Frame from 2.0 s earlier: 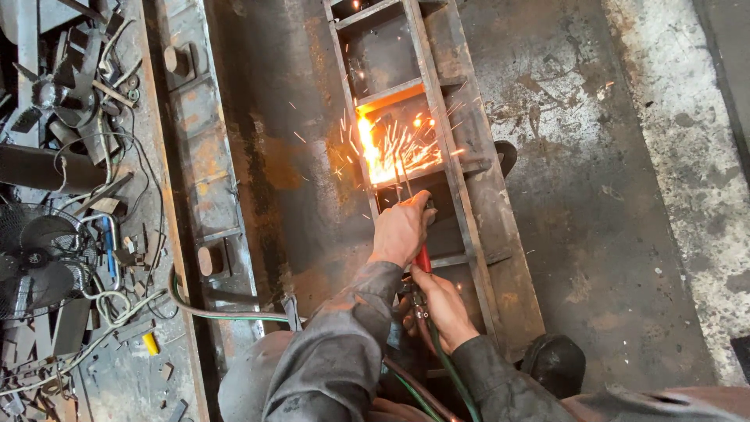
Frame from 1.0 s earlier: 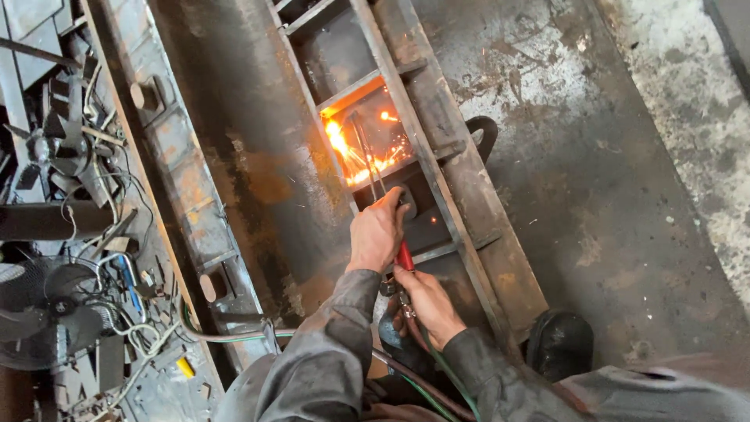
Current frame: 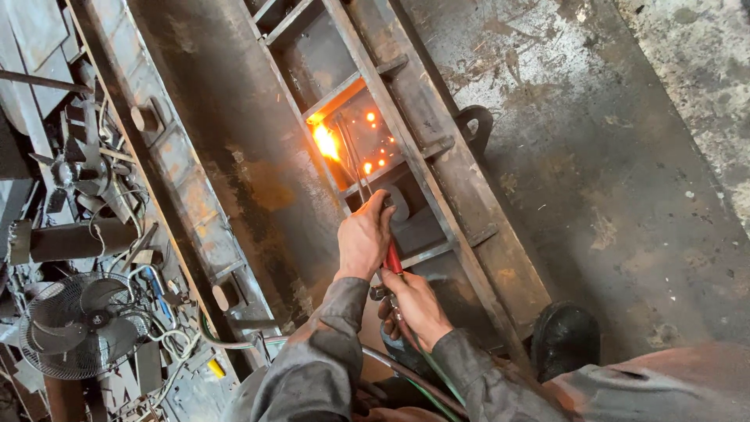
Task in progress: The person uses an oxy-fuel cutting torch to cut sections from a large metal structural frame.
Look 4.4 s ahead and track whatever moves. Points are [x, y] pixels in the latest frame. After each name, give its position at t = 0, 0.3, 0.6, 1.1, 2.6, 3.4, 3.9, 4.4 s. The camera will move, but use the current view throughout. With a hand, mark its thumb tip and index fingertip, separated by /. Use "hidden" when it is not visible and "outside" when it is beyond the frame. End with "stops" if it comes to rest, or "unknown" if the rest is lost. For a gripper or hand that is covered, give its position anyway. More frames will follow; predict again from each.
red-handled cutting torch: [390, 250] [389, 251] [389, 251] [390, 251] [390, 252] [406, 241] [550, 255] [479, 249]
left hand: [392, 208]/[384, 192] [391, 207]/[383, 192] [391, 208]/[384, 192] [391, 208]/[383, 192] [392, 208]/[384, 193] [397, 173]/[384, 147] [536, 225]/[506, 180] [419, 222]/[408, 211]
right hand: [387, 270]/[378, 296] [386, 269]/[379, 295] [385, 269]/[378, 295] [385, 269]/[378, 291] [387, 271]/[379, 295] [425, 260]/[409, 297] unknown

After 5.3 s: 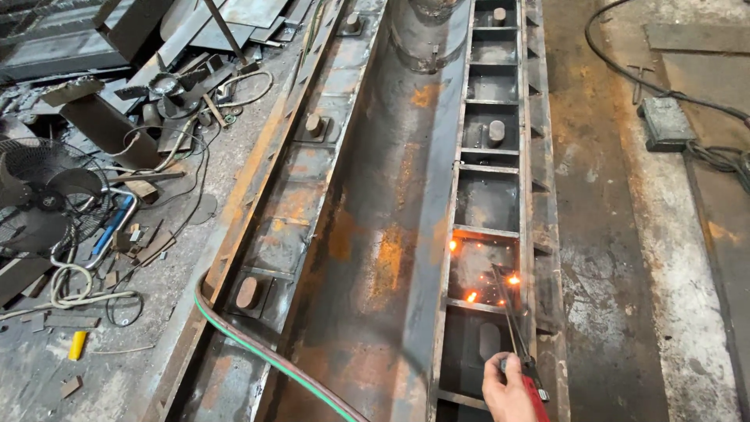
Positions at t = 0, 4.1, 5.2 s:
red-handled cutting torch: [530, 384] [534, 384] [539, 355]
left hand: [512, 358]/[513, 356] [507, 353]/[512, 350] [515, 331]/[520, 329]

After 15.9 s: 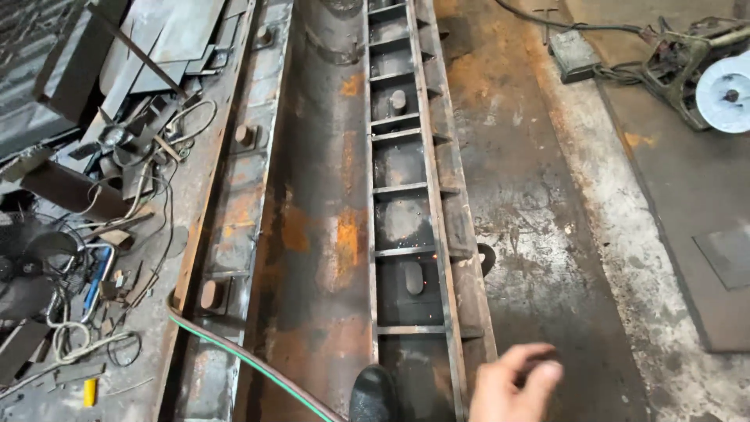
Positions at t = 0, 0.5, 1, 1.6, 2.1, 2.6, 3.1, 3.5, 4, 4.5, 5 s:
red-handled cutting torch: hidden hidden outside [720, 371] [484, 361] [438, 350] [429, 337] [438, 350] [442, 344] [441, 350] [439, 359]
red and green twin gas hose: [258, 366] [258, 366] [286, 395] [305, 386] [296, 336] stops
left hand: [559, 371]/[554, 351] outside/[535, 416] outside outside [486, 417]/[466, 376] [465, 364]/[445, 331] [473, 364]/[448, 336] [461, 353]/[441, 327] [460, 346]/[439, 321] [454, 337]/[437, 311] [450, 334]/[442, 312]

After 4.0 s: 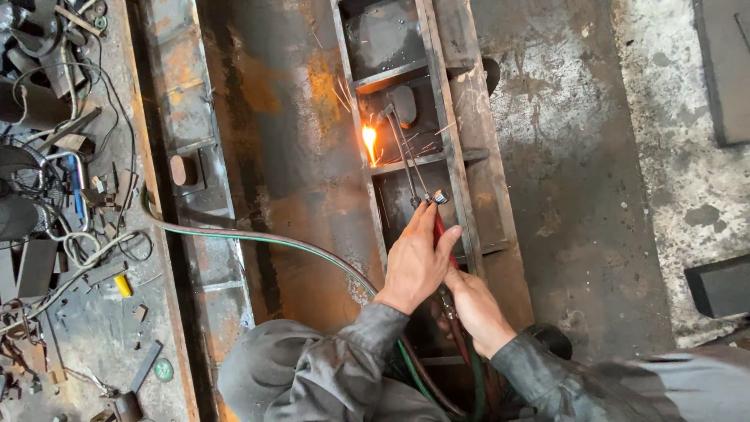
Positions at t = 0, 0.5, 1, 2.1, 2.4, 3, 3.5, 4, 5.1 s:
red-handled cutting torch: [437, 229] [437, 234] [437, 243] [437, 244] [437, 244] [437, 244] [436, 244] [432, 253] [428, 253]
left hand: [457, 229]/[430, 202] [449, 218]/[426, 190] [446, 212]/[432, 188] [441, 207]/[434, 188] [441, 207]/[435, 187] [441, 206]/[435, 188] [439, 207]/[433, 188] [435, 213]/[430, 194] [431, 214]/[427, 195]
right hand: [447, 260]/[433, 289] [443, 262]/[431, 291] [440, 264]/[425, 295] [439, 264]/[426, 293] [439, 263]/[427, 293] [440, 262]/[425, 292] [436, 263]/[423, 294] [434, 267]/[421, 300] [430, 265]/[415, 302]

